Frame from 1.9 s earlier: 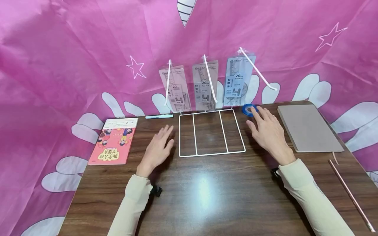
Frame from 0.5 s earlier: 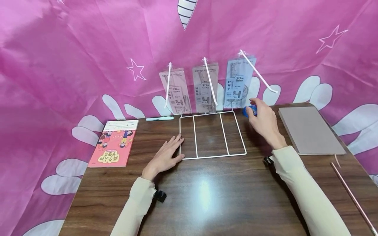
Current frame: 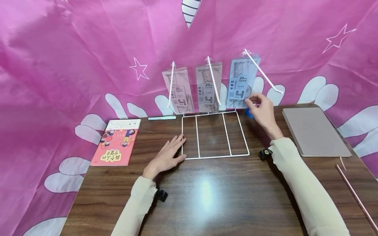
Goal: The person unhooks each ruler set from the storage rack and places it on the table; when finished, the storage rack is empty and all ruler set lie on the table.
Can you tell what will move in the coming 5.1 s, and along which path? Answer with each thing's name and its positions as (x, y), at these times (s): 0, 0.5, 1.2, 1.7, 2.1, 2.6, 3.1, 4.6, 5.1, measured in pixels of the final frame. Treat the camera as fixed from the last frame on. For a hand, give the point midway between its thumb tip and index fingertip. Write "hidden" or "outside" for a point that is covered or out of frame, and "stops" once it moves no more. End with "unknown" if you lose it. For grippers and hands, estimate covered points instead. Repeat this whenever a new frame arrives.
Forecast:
blue ruler set packet: (242, 83) (240, 84) (246, 95) (253, 105) (259, 113) (267, 125) (274, 132) (280, 145) (279, 147)
right hand: (252, 98) (247, 97) (255, 109) (262, 119) (269, 128) (279, 140) (288, 149) (295, 152) (295, 152)

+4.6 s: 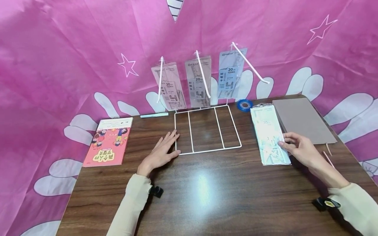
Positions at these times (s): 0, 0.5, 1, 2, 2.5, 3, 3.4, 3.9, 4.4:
blue ruler set packet: (230, 74) (230, 74) (230, 74) (230, 74) (229, 75) (232, 77) (235, 81) (239, 90) (246, 99)
right hand: (285, 142) (285, 141) (287, 139) (249, 88) (240, 80) (237, 78) (240, 84) (246, 93) (253, 104)

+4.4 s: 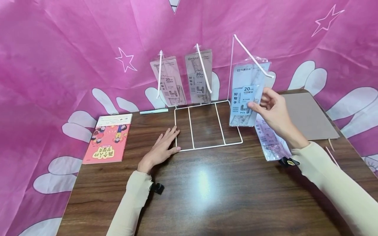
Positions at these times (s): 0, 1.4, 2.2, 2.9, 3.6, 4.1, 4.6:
blue ruler set packet: (248, 94) (268, 113) (261, 124) (257, 128) (254, 133) (249, 137) (249, 137)
right hand: (255, 100) (274, 117) (272, 121) (267, 124) (264, 124) (249, 111) (220, 92)

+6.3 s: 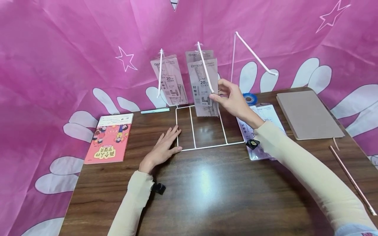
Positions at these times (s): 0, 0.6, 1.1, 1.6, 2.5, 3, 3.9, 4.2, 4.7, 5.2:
grey-pink ruler set packet: (204, 88) (207, 99) (209, 108) (212, 115) (215, 123) (199, 144) (199, 173) stops
right hand: (215, 93) (218, 104) (221, 111) (223, 117) (227, 126) (210, 146) (199, 167) (198, 169) (198, 168) (200, 136)

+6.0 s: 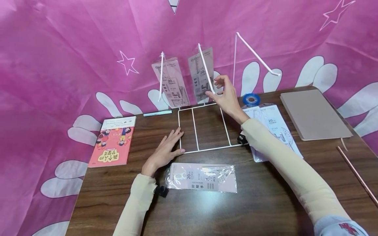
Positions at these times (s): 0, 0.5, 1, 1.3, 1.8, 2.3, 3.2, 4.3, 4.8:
grey-pink ruler set packet: (201, 75) (201, 76) (202, 79) (203, 85) (206, 94) (209, 104) (215, 119) (220, 125) (228, 134)
right hand: (215, 85) (212, 84) (216, 88) (217, 94) (221, 105) (226, 114) (233, 128) (240, 135) (251, 139)

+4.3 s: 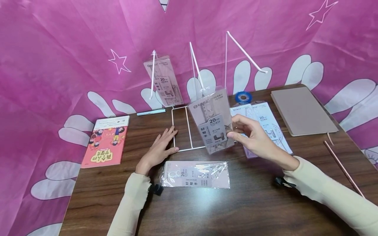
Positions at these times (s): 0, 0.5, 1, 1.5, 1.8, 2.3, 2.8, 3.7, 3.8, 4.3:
grey-pink ruler set packet: (213, 122) (220, 131) (243, 148) (262, 164) (264, 168) stops
right hand: (232, 131) (243, 135) (260, 145) (272, 157) (271, 159) (270, 157) (249, 147) (241, 138) stops

